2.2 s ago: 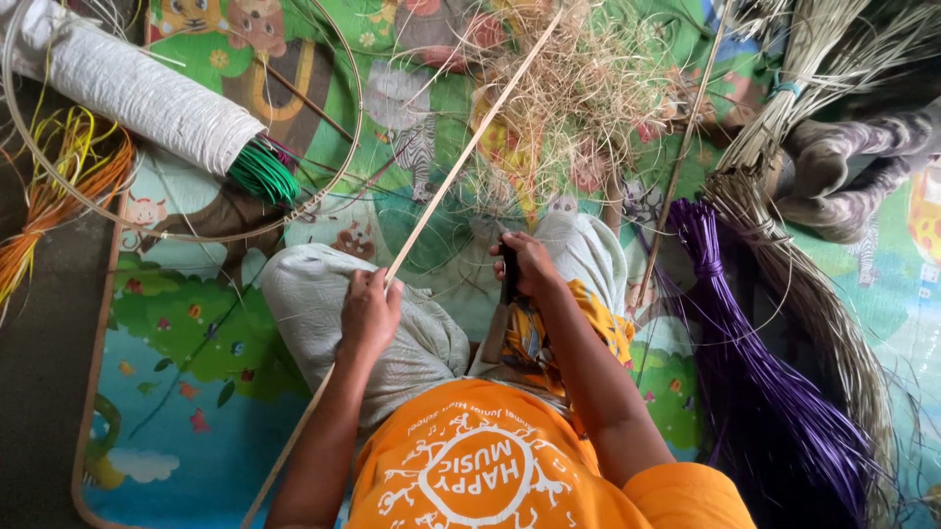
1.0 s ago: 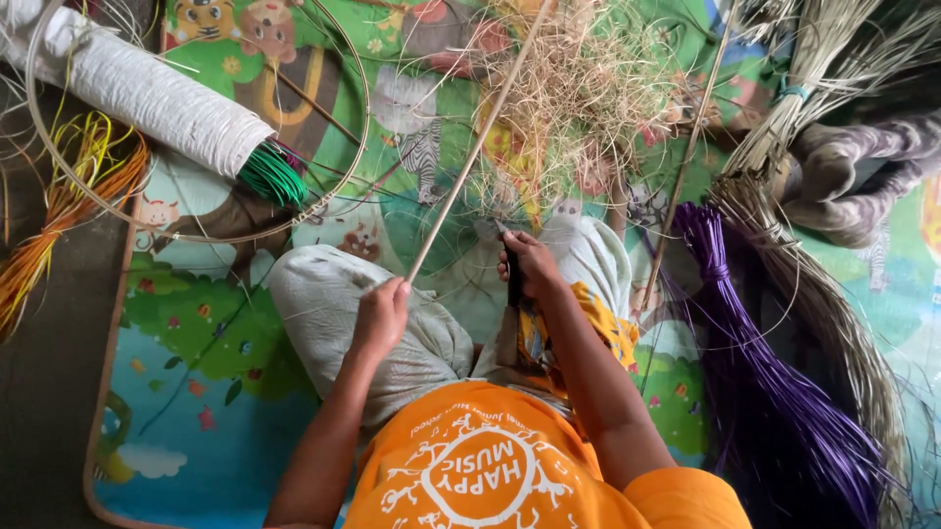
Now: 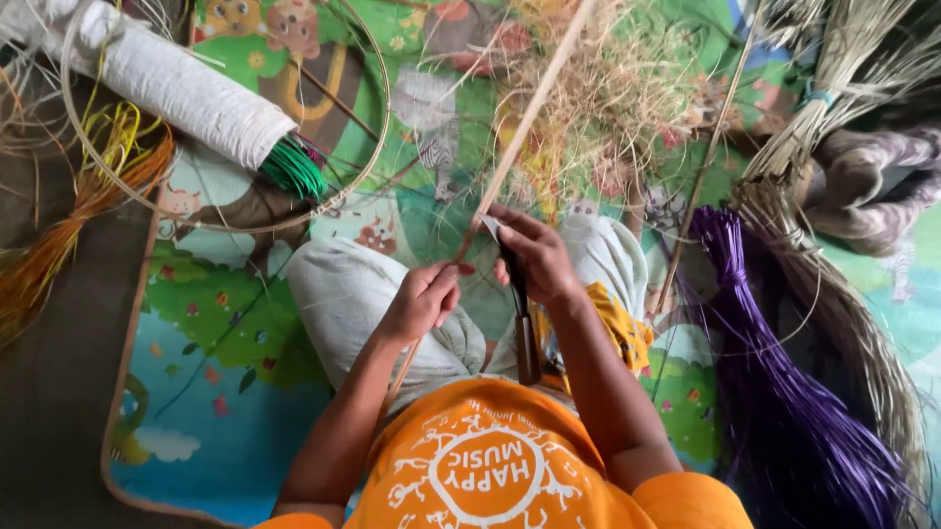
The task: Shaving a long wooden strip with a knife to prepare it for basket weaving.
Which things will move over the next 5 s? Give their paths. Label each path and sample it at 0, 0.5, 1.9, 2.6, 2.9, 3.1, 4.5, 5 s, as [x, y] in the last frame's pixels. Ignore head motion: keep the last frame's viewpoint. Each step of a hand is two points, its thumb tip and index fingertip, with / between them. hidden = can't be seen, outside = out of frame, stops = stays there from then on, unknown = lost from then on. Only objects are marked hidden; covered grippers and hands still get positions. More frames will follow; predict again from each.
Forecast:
long thin wooden strip: [475, 225] [508, 221] [501, 220] [501, 225] [481, 265] [478, 273] [420, 320] [380, 303]
dark curved knife: [519, 291] [558, 254] [541, 277] [556, 259] [588, 226] [598, 221] [632, 206] [697, 188]
left hand: [455, 270]/[469, 284] [433, 313]/[441, 314] [434, 303]/[444, 298] [420, 342]/[428, 340] [387, 386]/[399, 388] [381, 388]/[395, 395] [384, 359]/[397, 352] [327, 362]/[337, 366]
right hand: [501, 231]/[491, 209] [531, 196]/[526, 176] [509, 221]/[509, 197] [531, 196]/[534, 184] [578, 158]/[571, 158] [587, 151]/[586, 144] [623, 135]/[626, 136] [742, 114]/[730, 106]

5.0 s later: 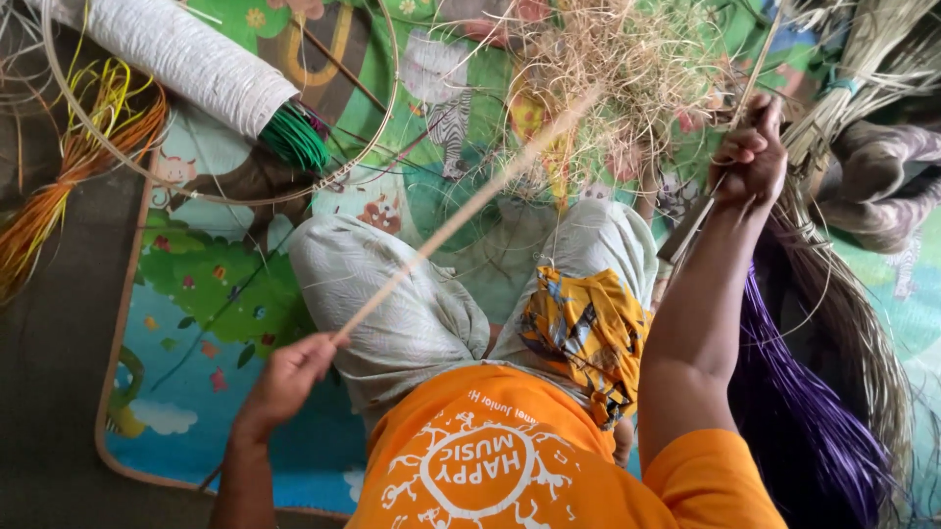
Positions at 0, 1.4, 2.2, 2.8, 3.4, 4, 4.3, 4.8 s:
long thin wooden strip: [385, 289] [375, 287] [327, 281] [353, 244] [409, 220] [417, 223] [429, 222] [507, 191]
dark curved knife: [716, 184] [630, 144] [735, 143] [672, 172] [546, 224] [571, 208] [558, 242] [574, 207]
left hand: [331, 348]/[340, 352] [357, 309]/[356, 305] [311, 285]/[291, 315] [336, 266]/[335, 269] [411, 222]/[421, 215] [415, 226]/[424, 226] [429, 230]/[436, 227] [428, 265]/[437, 274]
right hand: [769, 108]/[758, 100] [621, 99]/[613, 99] [737, 113]/[739, 109] [683, 137]/[678, 131] [527, 221]/[523, 222] [541, 206]/[547, 199] [542, 201]/[538, 204] [565, 144]/[565, 128]

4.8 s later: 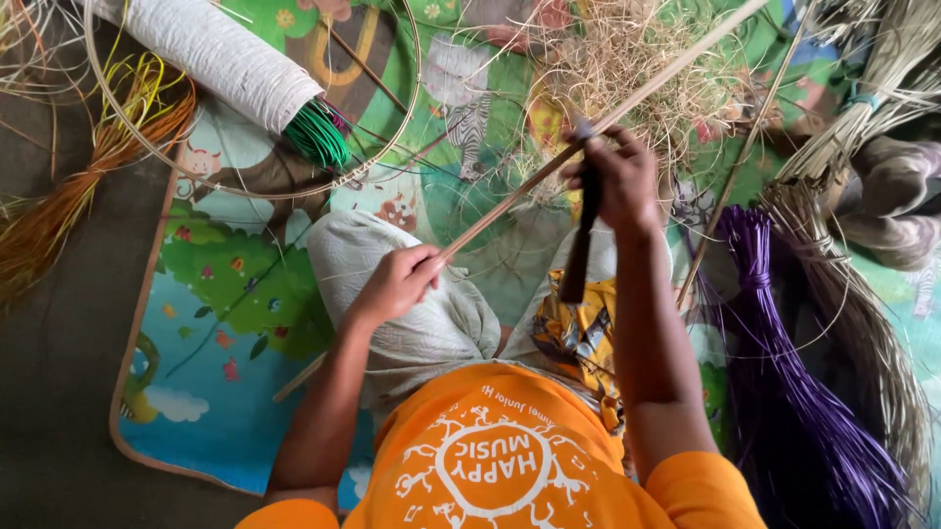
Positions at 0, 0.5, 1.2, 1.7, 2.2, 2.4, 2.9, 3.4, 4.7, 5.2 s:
long thin wooden strip: [522, 191] [505, 194] [492, 240] [493, 204] [471, 229] [445, 261] [447, 245] [484, 231] [460, 259] [472, 233]
dark curved knife: [588, 209] [529, 273] [607, 213] [521, 281] [537, 251] [558, 227] [574, 219] [562, 247] [579, 222] [575, 220]
left hand: [440, 262]/[449, 271] [475, 230]/[479, 236] [413, 324]/[422, 320] [460, 242]/[460, 246] [428, 287]/[435, 291] [399, 318]/[406, 318] [417, 282]/[421, 282] [414, 295]/[425, 308] [372, 362]/[385, 367] [422, 285]/[435, 267]
right hand: [581, 145]/[582, 129] [495, 226]/[495, 213] [589, 147]/[594, 143] [487, 226]/[489, 211] [506, 193]/[513, 186] [534, 162]/[538, 159] [549, 158]/[552, 152] [534, 192]/[534, 172] [555, 163]/[560, 140] [551, 159]/[556, 134]

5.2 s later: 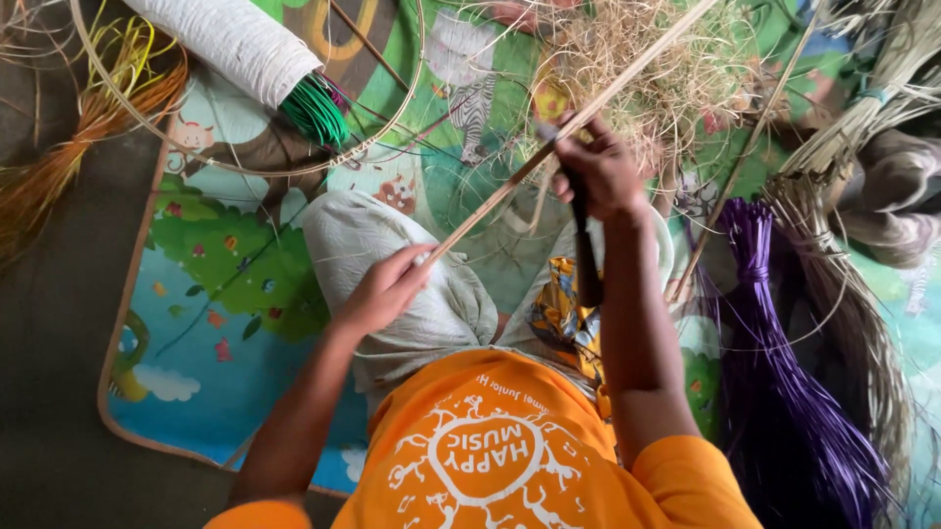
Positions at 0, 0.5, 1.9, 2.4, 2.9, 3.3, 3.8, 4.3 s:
long thin wooden strip: [473, 219] [477, 229] [391, 299] [452, 204] [490, 189] [490, 195] [458, 246] [443, 243]
dark curved knife: [579, 209] [556, 249] [734, 157] [524, 229] [519, 261] [529, 261] [582, 207] [567, 207]
left hand: [421, 270]/[434, 252] [451, 248]/[466, 239] [254, 381]/[281, 375] [440, 219]/[446, 220] [457, 229]/[460, 237] [457, 232]/[467, 236] [401, 312]/[418, 316] [431, 262]/[440, 244]
right hand: [557, 144]/[563, 119] [522, 201]/[522, 172] [749, 69]/[738, 59] [499, 173]/[499, 154] [489, 207]/[486, 190] [498, 203]/[499, 189] [568, 136]/[572, 132] [548, 142]/[549, 136]

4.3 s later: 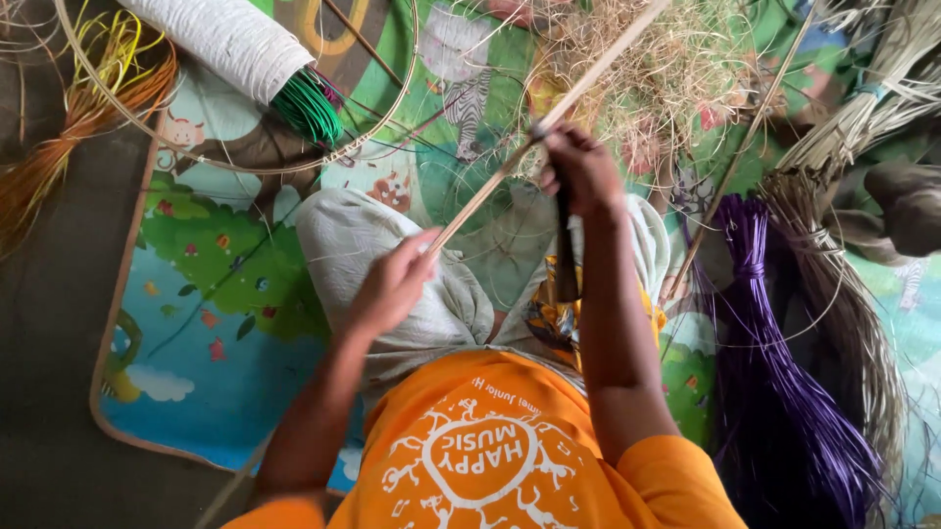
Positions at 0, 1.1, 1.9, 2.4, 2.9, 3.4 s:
long thin wooden strip: [438, 242] [392, 292] [481, 197] [465, 211] [442, 247] [446, 253]
dark curved knife: [563, 206] [642, 171] [597, 189] [512, 266] [590, 198] [659, 168]
left hand: [425, 262]/[435, 244] [328, 345]/[343, 321] [402, 261]/[396, 280] [450, 236]/[448, 238] [390, 309]/[394, 302] [322, 362]/[330, 353]
right hand: [544, 140]/[545, 134] [637, 104]/[645, 101] [586, 120]/[589, 119] [475, 215]/[473, 199] [571, 130]/[572, 131] [653, 90]/[641, 90]

